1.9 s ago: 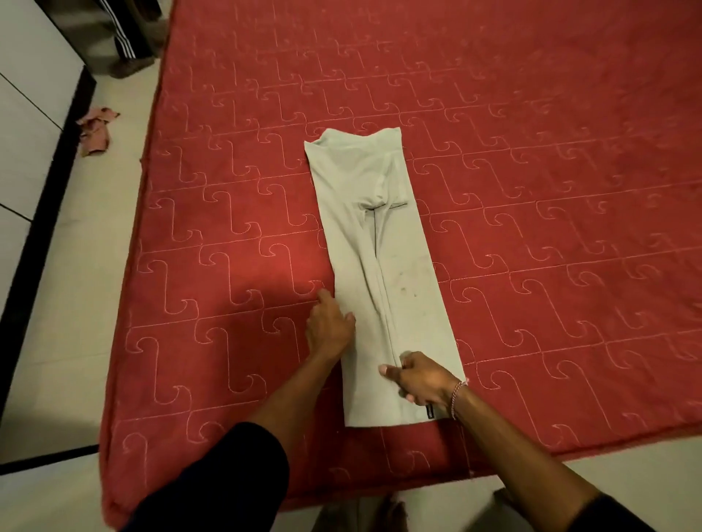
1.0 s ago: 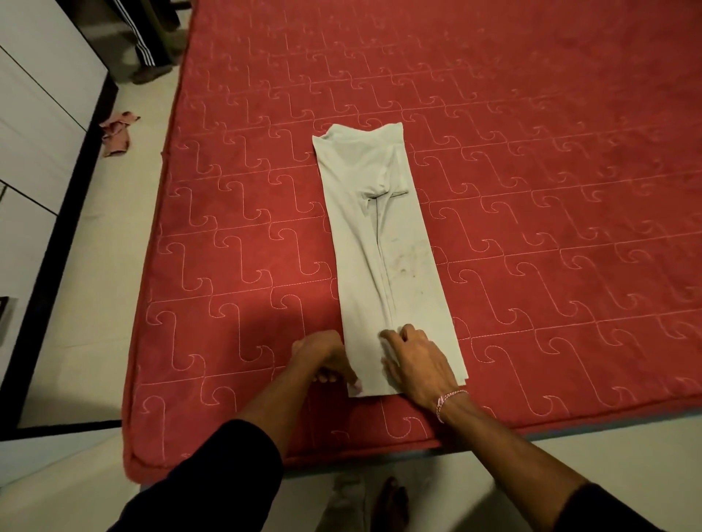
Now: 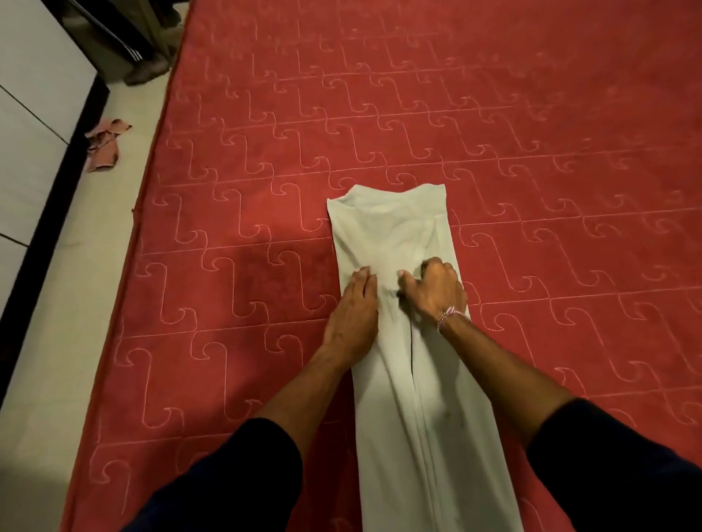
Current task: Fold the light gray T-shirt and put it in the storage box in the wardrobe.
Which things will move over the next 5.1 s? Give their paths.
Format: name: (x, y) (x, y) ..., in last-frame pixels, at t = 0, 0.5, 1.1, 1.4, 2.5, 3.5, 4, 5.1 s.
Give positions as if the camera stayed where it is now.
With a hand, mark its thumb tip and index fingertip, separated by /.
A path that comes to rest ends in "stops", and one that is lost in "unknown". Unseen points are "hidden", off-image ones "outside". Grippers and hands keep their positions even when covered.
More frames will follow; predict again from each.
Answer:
light gray T-shirt: (411, 356) (411, 340) (413, 340) (413, 340) (409, 328) stops
left hand: (361, 304)/(368, 269) (388, 304)/(369, 270) (403, 312)/(372, 270) (407, 311)/(375, 269) (346, 220)/(333, 199) (377, 241)/(377, 235) (366, 224)/(366, 226) (386, 209)/(376, 208)
right hand: (402, 270)/(422, 275) (414, 243)/(424, 252) (397, 241)/(410, 236) (420, 245)/(406, 221) (400, 245)/(418, 205) (411, 254)/(428, 218) (372, 278)/(369, 252) (404, 294)/(412, 293)

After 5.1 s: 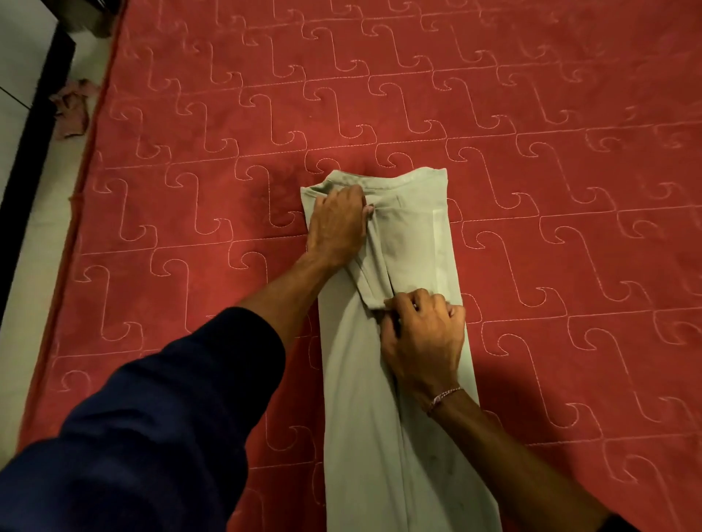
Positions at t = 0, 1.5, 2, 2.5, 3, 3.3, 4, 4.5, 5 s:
light gray T-shirt: (389, 351) (410, 455) (417, 508) (416, 517) (412, 481) (399, 408) (399, 394) (402, 437) (422, 501)
left hand: (372, 201)/(360, 199) outside/(409, 500) outside outside outside (328, 460)/(327, 456) (347, 517)/(331, 531) outside outside
right hand: (388, 310)/(398, 310) outside outside outside outside (484, 445)/(476, 437) (482, 515)/outside outside outside

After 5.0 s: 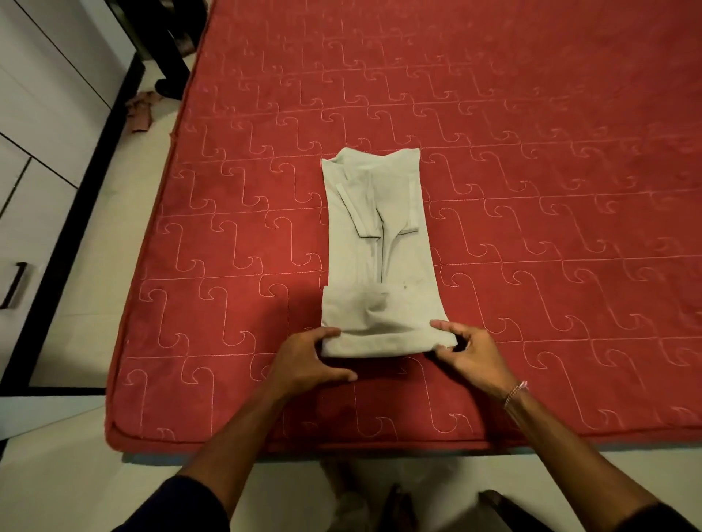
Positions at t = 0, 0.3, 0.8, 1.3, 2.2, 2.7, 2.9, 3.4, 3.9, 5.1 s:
light gray T-shirt: (381, 255) (380, 252) (377, 224) (377, 209) (383, 220) (383, 228) stops
left hand: (353, 373)/(338, 333) (333, 309)/(329, 304) (350, 306)/(353, 293) (337, 224)/(341, 237) (338, 242)/(339, 264) (356, 280)/(338, 259) (368, 309)/(360, 268) (335, 310)/(343, 276) (330, 224)/(335, 231) (372, 215)/(373, 196)
right hand: (433, 350)/(429, 327) (443, 323)/(438, 313) (429, 265)/(429, 265) (418, 225)/(422, 238) (443, 243)/(448, 256) (424, 276)/(436, 248) (424, 310)/(423, 270) (440, 294)/(422, 270) (439, 229)/(442, 240) (385, 216)/(392, 193)

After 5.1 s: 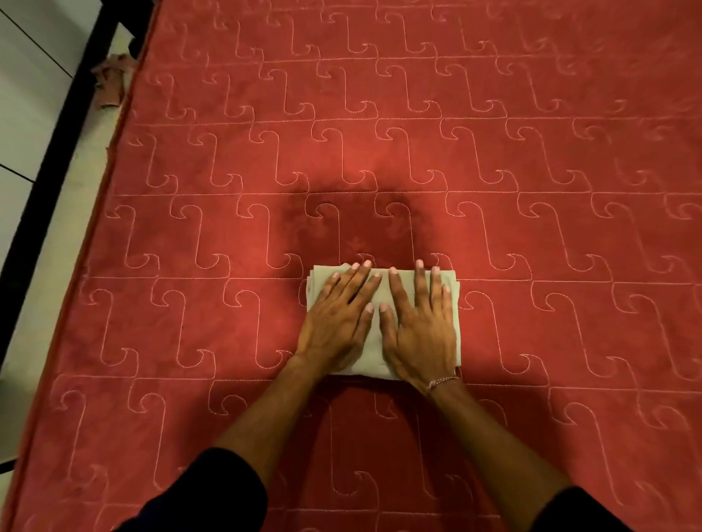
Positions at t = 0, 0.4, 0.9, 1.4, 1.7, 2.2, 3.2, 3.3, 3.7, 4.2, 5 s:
light gray T-shirt: (382, 321) (380, 322) (385, 327) (370, 338) (384, 372) (384, 393) (387, 392) (384, 393) (329, 409) hidden hidden
left hand: (369, 303)/(373, 270) (342, 295)/(311, 273) (340, 294)/(338, 295) (307, 310)/(325, 323) (303, 322)/(340, 333) (313, 337)/(310, 333) (318, 343)/(317, 361) (312, 344)/(319, 360) (224, 344)/(252, 372) unknown
right hand: (388, 304)/(400, 268) (389, 304)/(415, 269) (310, 320)/(353, 281) (380, 309)/(366, 299) (440, 350)/(415, 341) (465, 359)/(471, 347) (458, 356)/(454, 388) (460, 361)/(453, 389) (465, 363)/(450, 398) unknown

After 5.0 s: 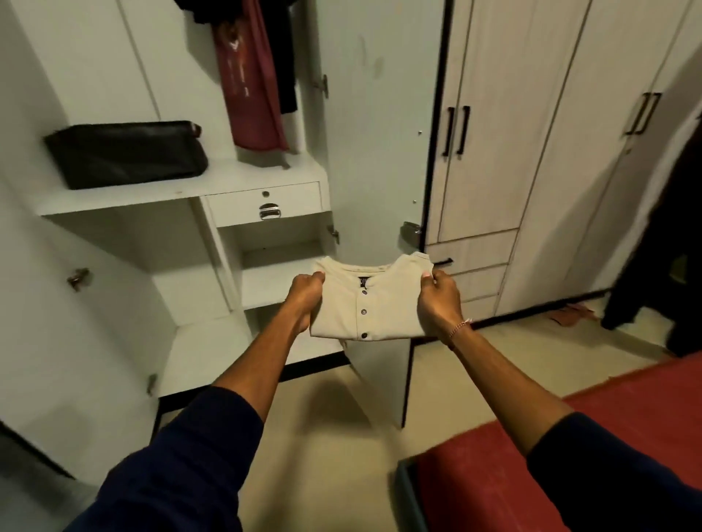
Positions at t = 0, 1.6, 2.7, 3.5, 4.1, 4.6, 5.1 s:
light gray T-shirt: (371, 299) (143, 107) (168, 156) (172, 158) (153, 137) hidden hidden
left hand: (321, 276)/(328, 284) (101, 92)/(98, 95) (144, 152)/(141, 157) (160, 162)/(158, 162) (133, 132)/(125, 152) (75, 145)/(69, 145) (73, 137)/(66, 139)
right hand: (428, 271)/(419, 276) (172, 90)/(178, 92) (194, 150)/(198, 151) (181, 165)/(194, 165) (159, 126)/(179, 146) (184, 136)/(189, 133) (181, 128)/(187, 125)

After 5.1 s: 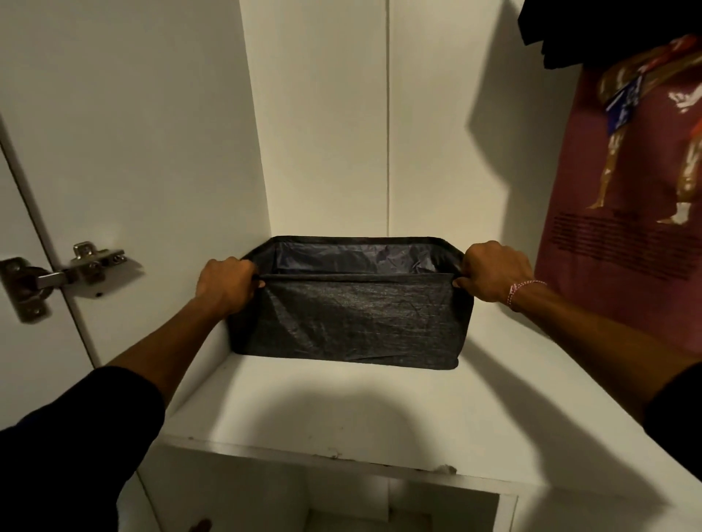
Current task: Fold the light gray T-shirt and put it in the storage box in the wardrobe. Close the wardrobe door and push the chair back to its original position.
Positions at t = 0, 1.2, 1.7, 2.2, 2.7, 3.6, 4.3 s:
left hand: (261, 278)/(251, 279) outside unknown
right hand: (457, 278)/(474, 276) outside unknown

